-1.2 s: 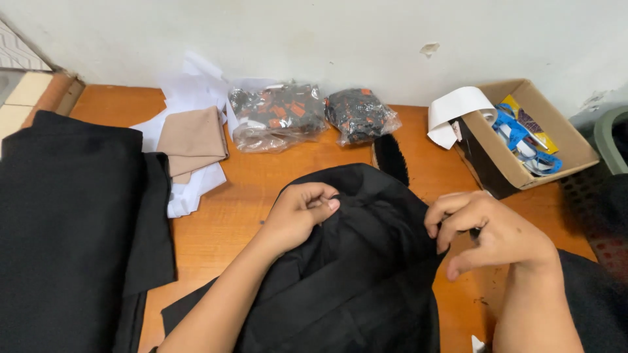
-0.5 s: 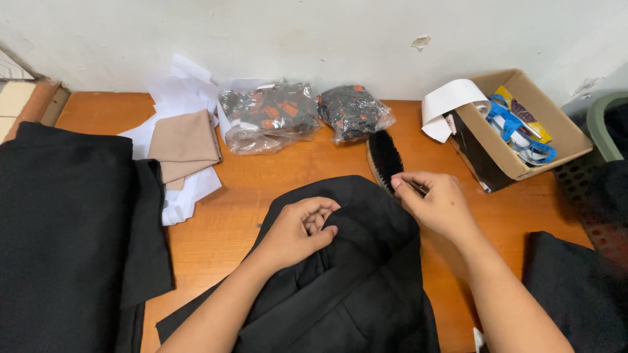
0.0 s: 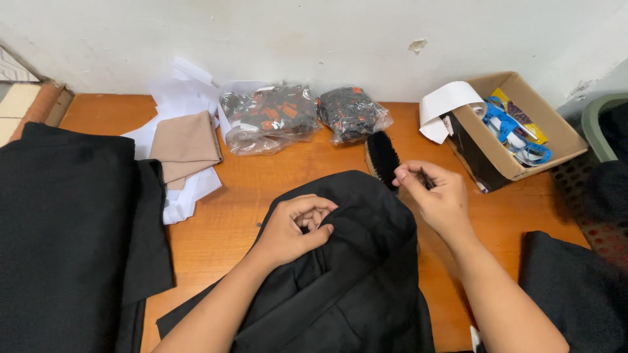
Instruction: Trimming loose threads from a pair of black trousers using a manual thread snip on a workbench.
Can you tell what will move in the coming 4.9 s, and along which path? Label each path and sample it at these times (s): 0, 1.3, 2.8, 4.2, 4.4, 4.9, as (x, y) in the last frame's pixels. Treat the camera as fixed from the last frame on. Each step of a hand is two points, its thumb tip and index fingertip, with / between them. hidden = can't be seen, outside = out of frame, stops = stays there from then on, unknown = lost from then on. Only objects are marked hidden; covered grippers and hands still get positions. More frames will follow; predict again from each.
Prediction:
black trousers: (339, 273) outside outside outside outside outside
small black thread snip: (424, 180) outside outside outside outside outside
left hand: (329, 228)/(335, 210) outside outside outside outside outside
right hand: (401, 171)/(397, 169) outside outside outside outside outside

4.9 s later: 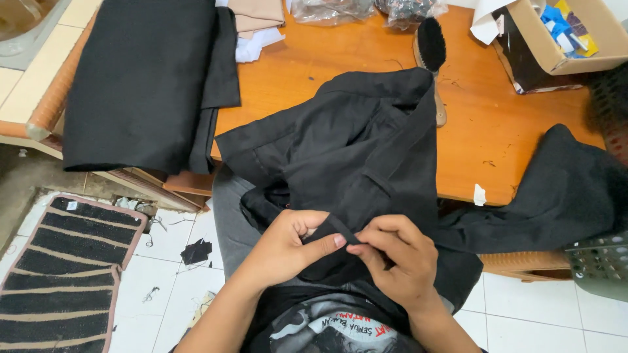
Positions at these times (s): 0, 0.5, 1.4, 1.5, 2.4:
black trousers: (351, 176) (369, 181) (373, 180) stops
small black thread snip: (386, 260) (476, 203) (388, 241) (379, 235) (373, 232)
left hand: (346, 242)/(336, 250) (305, 223)/(297, 231) (323, 212)/(346, 236) (320, 212)/(341, 229) (316, 237)/(328, 222)
right hand: (353, 240)/(361, 236) (459, 183)/(461, 187) (369, 218)/(359, 206) (360, 216)/(354, 194) (345, 223)/(349, 199)

